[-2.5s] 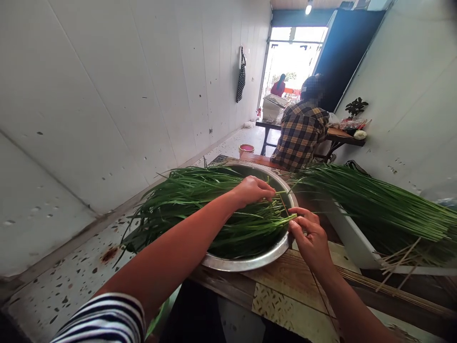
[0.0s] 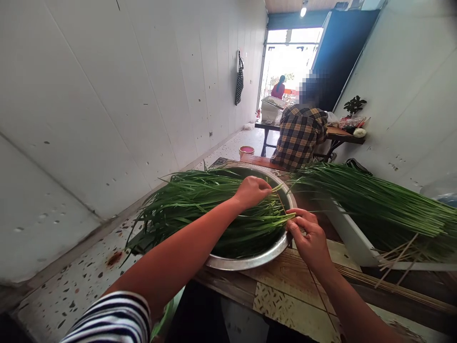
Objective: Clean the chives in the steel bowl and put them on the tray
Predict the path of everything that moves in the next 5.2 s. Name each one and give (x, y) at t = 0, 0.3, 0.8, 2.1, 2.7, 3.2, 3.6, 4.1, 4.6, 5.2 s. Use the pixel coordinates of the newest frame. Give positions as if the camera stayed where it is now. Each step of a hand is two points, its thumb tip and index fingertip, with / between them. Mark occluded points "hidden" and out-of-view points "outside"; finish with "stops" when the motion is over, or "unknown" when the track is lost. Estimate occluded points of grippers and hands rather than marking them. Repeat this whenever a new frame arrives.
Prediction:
left hand: (271, 192)/(272, 192) (275, 193)/(278, 194) (277, 196)/(278, 195) (275, 196)/(276, 194) (278, 204)/(282, 203) (277, 195)/(279, 194) (276, 192)/(279, 190) (276, 192)/(278, 191) (276, 194)/(278, 191) (276, 205)/(283, 206)

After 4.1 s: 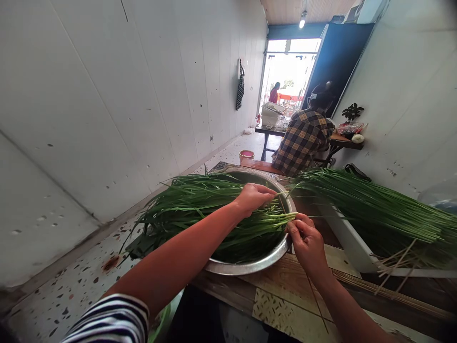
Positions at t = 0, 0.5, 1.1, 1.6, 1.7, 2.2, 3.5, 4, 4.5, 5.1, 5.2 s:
left hand: (275, 197)/(278, 195) (275, 198)/(278, 196) (276, 209)/(282, 210) (254, 197)/(255, 197) (254, 198)/(255, 199) (263, 193)/(266, 194) (279, 205)/(283, 205) (250, 198)/(253, 200) (257, 200)/(257, 200) (274, 198)/(276, 198) (274, 198)/(276, 198)

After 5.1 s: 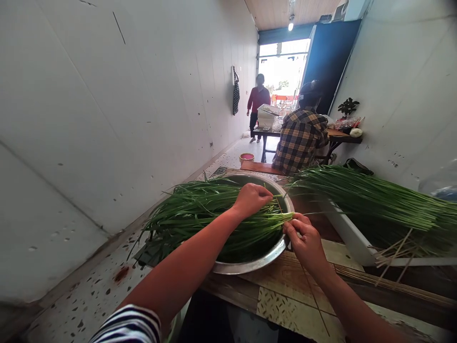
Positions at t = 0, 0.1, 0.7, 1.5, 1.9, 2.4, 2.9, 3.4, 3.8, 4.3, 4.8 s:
left hand: (271, 198)/(273, 198) (271, 198)/(274, 198) (272, 199)/(275, 199) (251, 204)/(253, 204) (251, 202)/(253, 202) (256, 195)/(259, 196) (272, 198)/(273, 201) (274, 199)/(275, 202) (274, 200)/(276, 202) (277, 203)/(280, 202) (255, 197)/(258, 197)

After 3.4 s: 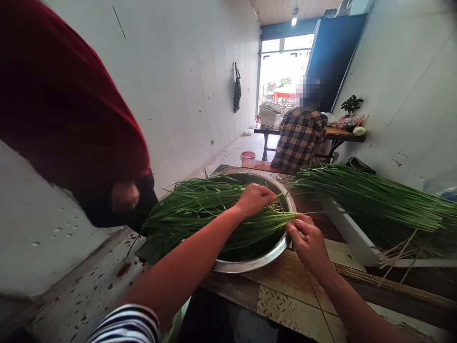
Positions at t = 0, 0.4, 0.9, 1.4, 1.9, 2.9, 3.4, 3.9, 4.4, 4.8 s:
left hand: (276, 198)/(277, 200) (275, 198)/(278, 200) (279, 201)/(282, 201) (256, 196)/(259, 196) (258, 194)/(260, 195) (275, 200)/(277, 199) (275, 199)/(277, 197) (275, 199)/(277, 197) (277, 208)/(283, 208) (250, 191)/(252, 190)

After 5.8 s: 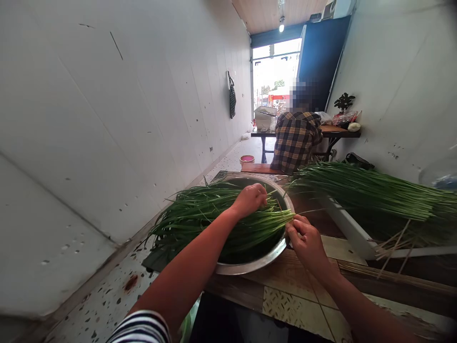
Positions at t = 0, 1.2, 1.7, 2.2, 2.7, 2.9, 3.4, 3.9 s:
left hand: (266, 196)/(268, 196) (275, 200)/(278, 203) (274, 200)/(278, 204) (262, 195)/(263, 198) (261, 195)/(261, 196) (270, 197)/(272, 198) (274, 199)/(278, 199) (274, 199)/(278, 199)

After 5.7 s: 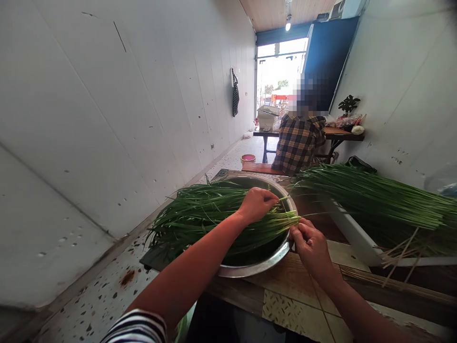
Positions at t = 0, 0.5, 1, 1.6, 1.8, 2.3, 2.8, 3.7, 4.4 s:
left hand: (277, 201)/(280, 201) (279, 206)/(285, 208) (259, 202)/(260, 202) (269, 200)/(271, 200) (275, 203)/(278, 204) (277, 204)/(281, 203) (277, 205)/(281, 203) (271, 203)/(271, 203) (279, 204)/(280, 203)

